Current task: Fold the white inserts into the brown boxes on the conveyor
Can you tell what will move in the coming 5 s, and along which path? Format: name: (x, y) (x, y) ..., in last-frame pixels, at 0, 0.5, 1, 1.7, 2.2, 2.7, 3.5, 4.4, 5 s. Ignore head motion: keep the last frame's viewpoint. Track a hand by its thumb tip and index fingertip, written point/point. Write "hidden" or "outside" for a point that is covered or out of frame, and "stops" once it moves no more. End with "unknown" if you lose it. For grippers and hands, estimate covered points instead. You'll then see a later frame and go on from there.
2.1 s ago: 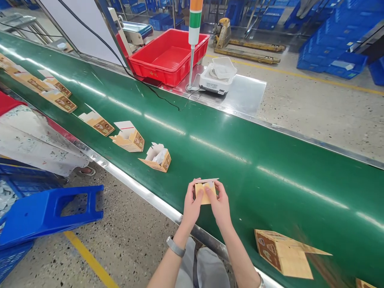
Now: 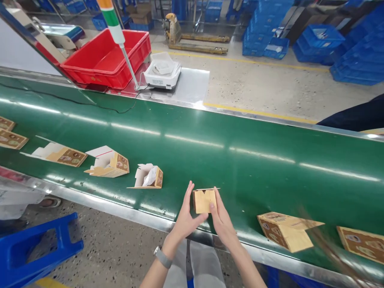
small brown box with white insert: (205, 201) (364, 226) stops
small brown box with white insert: (148, 177) (148, 177) (148, 177) (195, 186) (206, 180) (222, 186) (241, 188) (293, 203) (293, 203)
small brown box with white insert: (109, 163) (109, 163) (109, 163) (109, 163) (109, 163) (109, 163) (109, 163) (210, 186) (220, 185)

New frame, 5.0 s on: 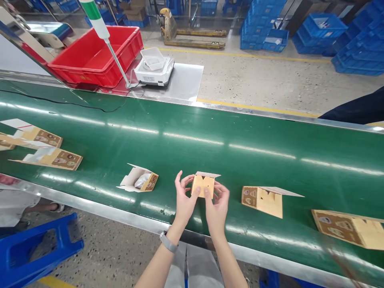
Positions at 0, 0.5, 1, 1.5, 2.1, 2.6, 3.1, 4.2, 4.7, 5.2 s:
small brown box with white insert: (203, 186) (214, 190) (282, 220) stops
small brown box with white insert: (140, 180) (140, 180) (140, 180) (165, 188) (178, 192) (197, 192) (210, 194) (262, 227) stops
small brown box with white insert: (53, 158) (53, 158) (53, 158) (53, 158) (53, 158) (53, 158) (53, 158) (126, 196) (142, 196) (163, 199)
left hand: (198, 186)/(188, 171) (213, 188)/(208, 180) (162, 216)/(157, 210) (174, 204)/(178, 194) (187, 194)/(185, 184) (200, 188)/(198, 178) (211, 190)/(210, 179) (160, 204)/(162, 194) (165, 199)/(171, 198) (180, 199)/(174, 180)
right hand: (208, 187)/(214, 181) (217, 188)/(223, 181) (221, 205)/(229, 195) (183, 203)/(187, 187) (196, 194)/(197, 190) (206, 188)/(210, 180) (216, 189)/(220, 183) (166, 201)/(165, 191) (171, 197)/(174, 185) (188, 197)/(190, 186)

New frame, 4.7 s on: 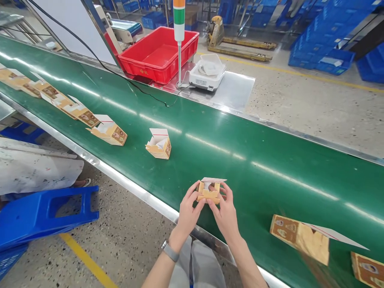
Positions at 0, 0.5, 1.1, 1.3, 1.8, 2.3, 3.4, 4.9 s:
small brown box with white insert: (209, 190) (229, 199) (252, 204) (259, 208) (333, 251) stops
small brown box with white insert: (159, 145) (159, 145) (159, 145) (159, 145) (159, 145) (203, 171) (228, 181) (283, 214)
small brown box with white insert: (109, 131) (109, 131) (109, 131) (109, 131) (109, 131) (109, 131) (109, 131) (200, 176)
left hand: (203, 197)/(207, 198) (218, 202)/(212, 182) (232, 197)/(228, 194) (237, 201)/(233, 194) (182, 174)/(175, 165) (195, 180)/(200, 179) (220, 181)/(216, 172) (199, 178)/(196, 169)
right hand: (208, 197)/(210, 186) (227, 202)/(227, 192) (235, 199)/(236, 195) (241, 202)/(241, 196) (205, 189)/(212, 173) (205, 182)/(202, 176) (225, 179)/(227, 172) (206, 177)/(212, 171)

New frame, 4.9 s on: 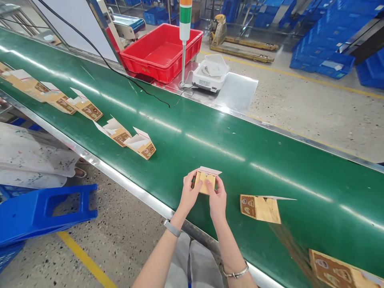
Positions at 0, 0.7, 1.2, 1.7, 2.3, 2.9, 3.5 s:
small brown box with white insert: (206, 182) (232, 197) stops
small brown box with white insert: (141, 144) (141, 144) (176, 164) (204, 184) (219, 193) (231, 208) (231, 208)
small brown box with white insert: (115, 132) (115, 132) (115, 132) (115, 132) (115, 132) (115, 132) (185, 181)
left hand: (201, 180)/(198, 171) (168, 182)/(161, 175) (172, 176)/(168, 165) (200, 193)/(202, 191) (211, 191)/(210, 184) (149, 173)/(140, 161) (196, 194)/(197, 172)
right hand: (208, 180)/(214, 174) (216, 202)/(221, 194) (175, 182)/(186, 166) (208, 192)/(206, 190) (217, 190)/(219, 184) (185, 192)/(187, 179) (202, 221)/(204, 199)

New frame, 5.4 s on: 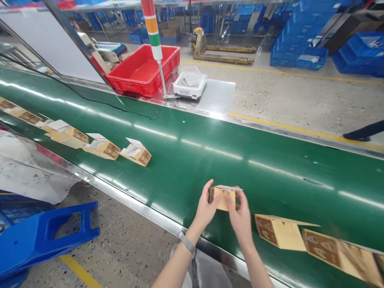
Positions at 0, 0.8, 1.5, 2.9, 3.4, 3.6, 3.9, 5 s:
small brown box with white insert: (224, 198) (190, 188) (190, 188) (190, 188) (190, 188) (190, 188) (190, 188) hidden
small brown box with white insert: (136, 153) (143, 159) (160, 166) (193, 185) stops
small brown box with white insert: (102, 147) (102, 147) (102, 147) (130, 161) (144, 169) (149, 171) (153, 172) (175, 186)
small brown box with white insert: (67, 134) (67, 134) (67, 134) (67, 134) (67, 134) (67, 134) (67, 134) (117, 163)
left hand: (217, 195)/(214, 183) (149, 175)/(152, 170) (169, 173)/(169, 168) (144, 174)/(149, 176) (157, 173)/(157, 167) (161, 174)/(160, 169) (164, 176)/(164, 169) (137, 172)/(139, 170)

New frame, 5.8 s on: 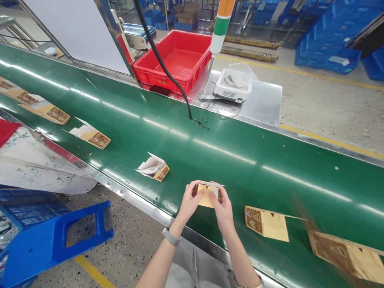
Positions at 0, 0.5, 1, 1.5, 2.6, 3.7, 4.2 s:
small brown box with white insert: (208, 194) (224, 199) (240, 206) (261, 214) (300, 228) outside outside
left hand: (203, 189)/(204, 184) (217, 198)/(214, 187) (228, 204)/(224, 192) (241, 208)/(236, 197) (266, 214)/(264, 207) (307, 232)/(293, 221) (323, 236)/(313, 230)
right hand: (211, 191)/(212, 184) (223, 189)/(224, 191) (238, 199)/(238, 197) (260, 210)/(254, 201) (274, 219)/(274, 211) (322, 240)/(315, 236) (328, 243)/(343, 249)

